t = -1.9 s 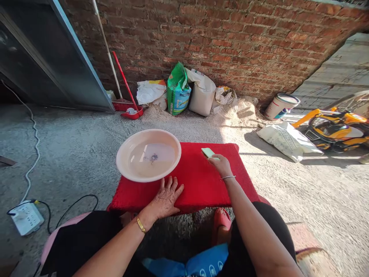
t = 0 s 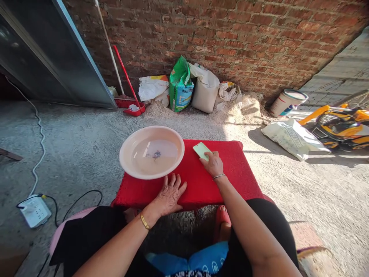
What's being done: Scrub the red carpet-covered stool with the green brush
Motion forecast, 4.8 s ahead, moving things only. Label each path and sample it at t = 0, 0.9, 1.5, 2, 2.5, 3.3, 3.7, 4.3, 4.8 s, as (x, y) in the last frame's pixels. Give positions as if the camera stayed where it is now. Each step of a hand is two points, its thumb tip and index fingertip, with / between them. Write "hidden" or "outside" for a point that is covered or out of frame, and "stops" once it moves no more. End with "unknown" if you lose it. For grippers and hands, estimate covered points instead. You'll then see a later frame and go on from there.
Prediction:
light green scrub brush: (203, 152) (204, 158) (218, 160) (259, 168) (280, 180) (281, 188) (259, 183) (270, 190) (209, 181)
right hand: (201, 159)/(204, 155) (206, 167)/(208, 162) (219, 169)/(221, 163) (254, 172)/(258, 169) (276, 187)/(280, 186) (279, 193)/(282, 190) (263, 193)/(263, 188) (275, 198)/(275, 193) (216, 192)/(217, 187)

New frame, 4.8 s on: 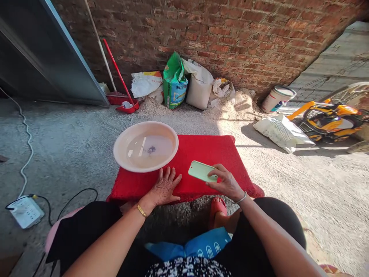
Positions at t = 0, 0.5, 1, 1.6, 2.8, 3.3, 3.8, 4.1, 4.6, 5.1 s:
light green scrub brush: (202, 172) (251, 170) (199, 179) (225, 169) (231, 177) (230, 178) (264, 182) (254, 177) (265, 177) (233, 160)
right hand: (209, 182)/(209, 177) (247, 175)/(251, 174) (205, 187)/(206, 183) (228, 180)/(230, 176) (236, 188)/(237, 183) (235, 188)/(237, 183) (263, 189)/(267, 186) (257, 186)/(260, 182) (262, 184)/(266, 183) (232, 167)/(234, 165)

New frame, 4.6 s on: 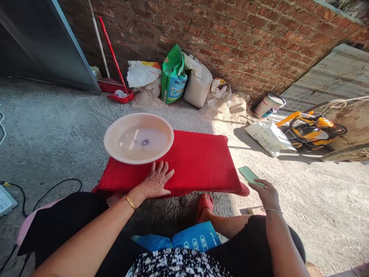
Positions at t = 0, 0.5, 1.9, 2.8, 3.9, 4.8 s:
light green scrub brush: (251, 176) (224, 159) (174, 169) (210, 145) (205, 142) (234, 149)
left hand: (169, 192)/(172, 171) (169, 193)/(173, 171) (180, 206)/(181, 204) (169, 195)/(180, 175) stops
right hand: (248, 182)/(252, 181) (223, 165)/(225, 163) (181, 177)/(179, 174) (208, 150)/(211, 146) (203, 148)/(206, 145) (233, 152)/(235, 150)

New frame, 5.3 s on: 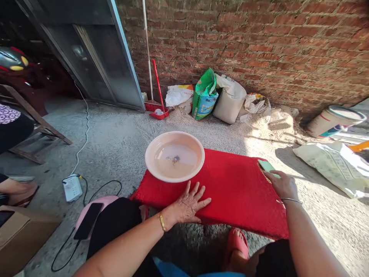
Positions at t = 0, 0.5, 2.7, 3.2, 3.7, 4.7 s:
light green scrub brush: hidden hidden (208, 152) (218, 157) (230, 163) (247, 168)

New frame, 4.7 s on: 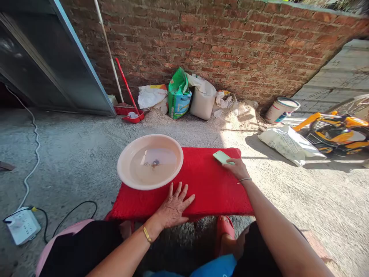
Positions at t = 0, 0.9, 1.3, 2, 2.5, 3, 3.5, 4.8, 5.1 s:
light green scrub brush: (223, 158) (233, 161) (241, 156) (249, 162) (237, 154) (234, 155) (246, 160) hidden (244, 162)
right hand: (223, 164)/(226, 162) (234, 168)/(236, 166) (241, 161)/(243, 161) (245, 165)/(248, 165) (235, 158)/(238, 157) (232, 161)/(234, 159) (246, 164)/(247, 164) unknown

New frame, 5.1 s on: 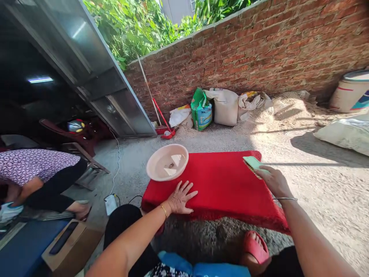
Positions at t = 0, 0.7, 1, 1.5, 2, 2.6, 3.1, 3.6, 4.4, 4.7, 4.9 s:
light green scrub brush: (254, 164) (242, 173) (242, 172) (243, 174) (243, 174) (245, 175) (236, 174) (189, 186) (195, 186) (209, 185) (210, 182)
left hand: (191, 212)/(197, 192) (191, 213)/(196, 192) (192, 213)/(197, 193) (193, 214)/(198, 193) (194, 214)/(198, 194) (195, 214)/(199, 194) (194, 214)/(198, 194) (179, 197)/(178, 199) (178, 192)/(179, 194) stops
right hand: (257, 170)/(257, 169) (243, 178)/(248, 170) (242, 179)/(245, 172) (243, 179)/(244, 173) (242, 181)/(244, 174) (244, 182)/(246, 174) (235, 180)/(237, 174) (191, 193)/(190, 186) (199, 194)/(195, 187) (213, 193)/(210, 187) (212, 190)/(211, 183)

